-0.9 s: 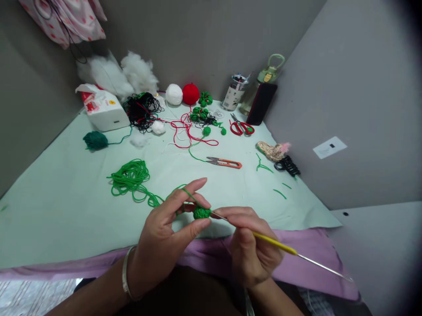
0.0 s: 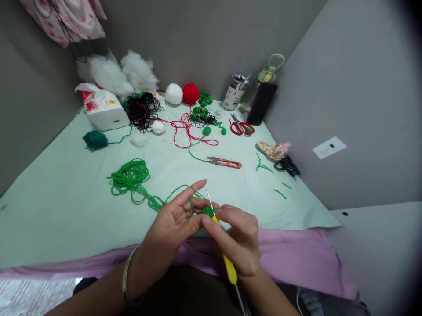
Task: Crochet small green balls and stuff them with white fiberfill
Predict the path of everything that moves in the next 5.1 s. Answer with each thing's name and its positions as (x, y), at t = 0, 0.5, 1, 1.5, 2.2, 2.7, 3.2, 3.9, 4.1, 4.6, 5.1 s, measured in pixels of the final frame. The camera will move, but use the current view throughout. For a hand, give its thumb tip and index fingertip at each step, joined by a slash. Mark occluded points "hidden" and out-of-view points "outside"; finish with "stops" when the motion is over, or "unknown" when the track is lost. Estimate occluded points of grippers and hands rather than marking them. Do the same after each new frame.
yellow-handled crochet hook: (227, 259) (269, 241) (228, 251) (250, 209) (258, 201) (261, 215) (261, 235) (253, 203) (245, 203) (255, 214) (233, 226)
small green crocheted ball: (208, 212) (204, 210) (209, 212) (208, 212) (199, 208) (199, 208) (201, 207) (203, 205) (205, 206) (196, 201) (202, 210)
left hand: (212, 211)/(207, 182) (209, 208)/(209, 180) (210, 205)/(209, 182) (213, 216)/(213, 185) (211, 214)/(209, 181) (211, 214)/(206, 181) (205, 203)/(212, 187) (204, 196)/(213, 185) (207, 201)/(212, 184) (204, 193)/(211, 183) (207, 196)/(206, 174)
right hand: (210, 220)/(200, 219) (236, 224)/(228, 217) (216, 215)/(208, 208) (226, 204)/(215, 203) (237, 202)/(226, 205) (233, 209)/(221, 210) (226, 217)/(216, 210) (228, 197)/(218, 197) (223, 197)/(212, 196) (227, 202)/(216, 199) (211, 203)/(201, 196)

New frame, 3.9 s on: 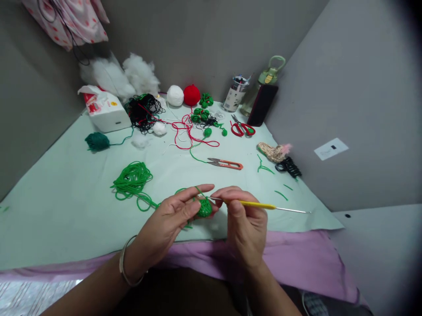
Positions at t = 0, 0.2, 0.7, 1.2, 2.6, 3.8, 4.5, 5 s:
yellow-handled crochet hook: (255, 205) (246, 205) (256, 216) (235, 228) (268, 206) (254, 203) (260, 198) (249, 196)
small green crocheted ball: (204, 207) (206, 208) (197, 203) (203, 211) (200, 210) (206, 216) (200, 209) (200, 212)
left hand: (205, 197)/(214, 187) (208, 203)/(213, 186) (205, 195)/(212, 185) (208, 198)/(207, 176) (210, 197)/(211, 176) (217, 199)/(213, 175) (213, 191)/(212, 171) (214, 195)/(210, 195)
right hand: (229, 199)/(219, 199) (224, 199)/(213, 198) (228, 204)/(217, 200) (212, 205)/(202, 198) (241, 198)/(230, 199) (225, 192)/(215, 192) (230, 189)/(221, 190) (226, 188)/(216, 192)

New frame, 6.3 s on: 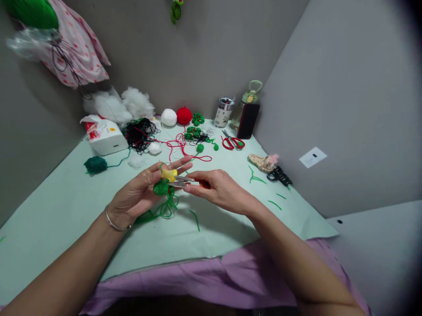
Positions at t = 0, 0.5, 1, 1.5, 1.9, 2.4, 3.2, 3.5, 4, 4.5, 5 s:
yellow-handled crochet hook: (169, 175) (165, 182) (157, 165) (210, 187) (205, 174) (212, 171) (220, 168) (210, 177) (212, 174) (209, 169) (195, 194)
small green crocheted ball: (162, 188) (164, 187) (160, 180) (175, 191) (169, 185) (161, 182) (182, 183) (195, 192) (183, 187) (191, 174) (205, 142)
orange thread snips: (189, 182) (189, 179) (184, 195) (191, 215) stops
left hand: (167, 172)/(165, 180) (165, 173)/(164, 182) (161, 164)/(160, 172) (190, 181)/(185, 187) (190, 184)/(188, 183) (180, 183)/(176, 186) (182, 175)/(188, 180) (199, 196)/(197, 186) (194, 187)/(195, 182) (178, 170)/(179, 182) (169, 189)/(170, 180)
right hand: (184, 188)/(185, 191) (184, 188)/(188, 191) (186, 202)/(188, 200) (195, 167)/(185, 163) (192, 171)/(187, 174) (190, 172)/(191, 183) (211, 149)/(214, 164) (201, 157)/(204, 172) (203, 154)/(204, 170) (199, 166)/(201, 177) (188, 212)/(190, 200)

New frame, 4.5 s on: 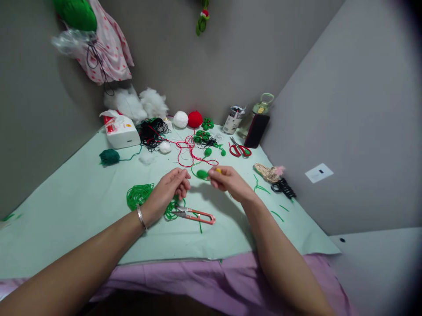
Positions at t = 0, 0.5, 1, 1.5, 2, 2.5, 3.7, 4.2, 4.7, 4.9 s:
yellow-handled crochet hook: (219, 172) (202, 195) (221, 184) (223, 169) (247, 165) (254, 164) (262, 158) (212, 184) (232, 174) (214, 179)
small green crocheted ball: (202, 175) (217, 146) stops
loose pile of green yarn: (140, 196) (140, 196) (149, 198) (149, 200) (121, 170) (109, 168) (117, 170) (118, 173) stops
orange thread snips: (196, 215) (196, 216) (216, 197) stops
left hand: (190, 170)/(189, 182) (179, 187)/(180, 179) (173, 169)/(169, 170) (186, 178)/(186, 179) (116, 131)/(114, 142) (100, 126)/(103, 138) (94, 120)/(102, 138) (176, 166)/(180, 173) (132, 139)/(122, 122) (196, 183)/(196, 165)
right hand: (210, 169)/(210, 179) (195, 211)/(196, 200) (213, 193)/(216, 193) (209, 169)/(215, 172) (243, 148)/(248, 157) (253, 144)/(252, 153) (247, 150)/(246, 152) (193, 190)/(191, 184) (225, 158)/(219, 167) (202, 178)/(201, 189)

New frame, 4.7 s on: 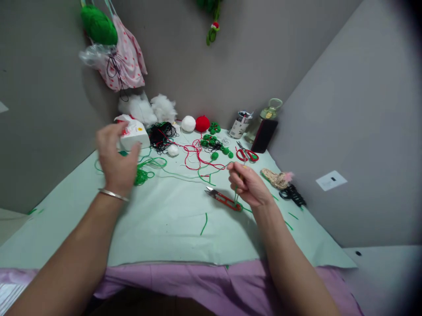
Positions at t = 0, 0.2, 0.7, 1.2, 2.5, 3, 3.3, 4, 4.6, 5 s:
yellow-handled crochet hook: (240, 178) (222, 183) (240, 174) (220, 189) (230, 177) (219, 183) (218, 182) stops
loose pile of green yarn: (138, 174) (138, 174) (138, 174) (131, 174) (147, 171) (131, 174) stops
left hand: (145, 142)/(136, 126) (205, 186)/(204, 169) (120, 126)/(123, 144) (206, 191)/(206, 193) (153, 145)/(156, 149) (202, 185)/(204, 176) (200, 184)/(200, 186) (201, 183)/(200, 184) (194, 181)/(191, 182) (201, 185)/(199, 186)
right hand: (233, 163)/(227, 171) (210, 181)/(208, 192) (230, 170)/(226, 177) (211, 181)/(203, 185) (215, 176)/(214, 184) (207, 179)/(205, 191) (205, 179)/(202, 188) (202, 185)/(204, 188) (205, 188)/(207, 189) (205, 189)/(207, 189)

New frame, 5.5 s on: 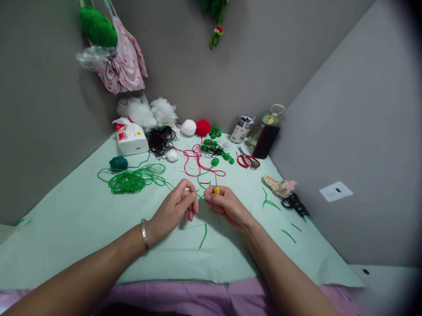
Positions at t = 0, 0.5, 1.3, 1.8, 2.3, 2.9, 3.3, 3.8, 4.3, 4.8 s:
yellow-handled crochet hook: (217, 191) (215, 200) (217, 190) (217, 188) (215, 185) (203, 196) (216, 190) (216, 196) (220, 195) (223, 203)
left hand: (199, 191)/(195, 195) (205, 197)/(200, 200) (189, 189)/(184, 196) (190, 193)/(191, 198) unknown
right hand: (204, 198)/(208, 200) (201, 200)/(199, 200) (205, 185)/(202, 196) (205, 183)/(200, 190) (206, 184)/(199, 189) (195, 197)/(189, 203) (205, 192)/(205, 199) (204, 196)/(206, 207) (207, 195)/(210, 206) (205, 206)/(206, 216)

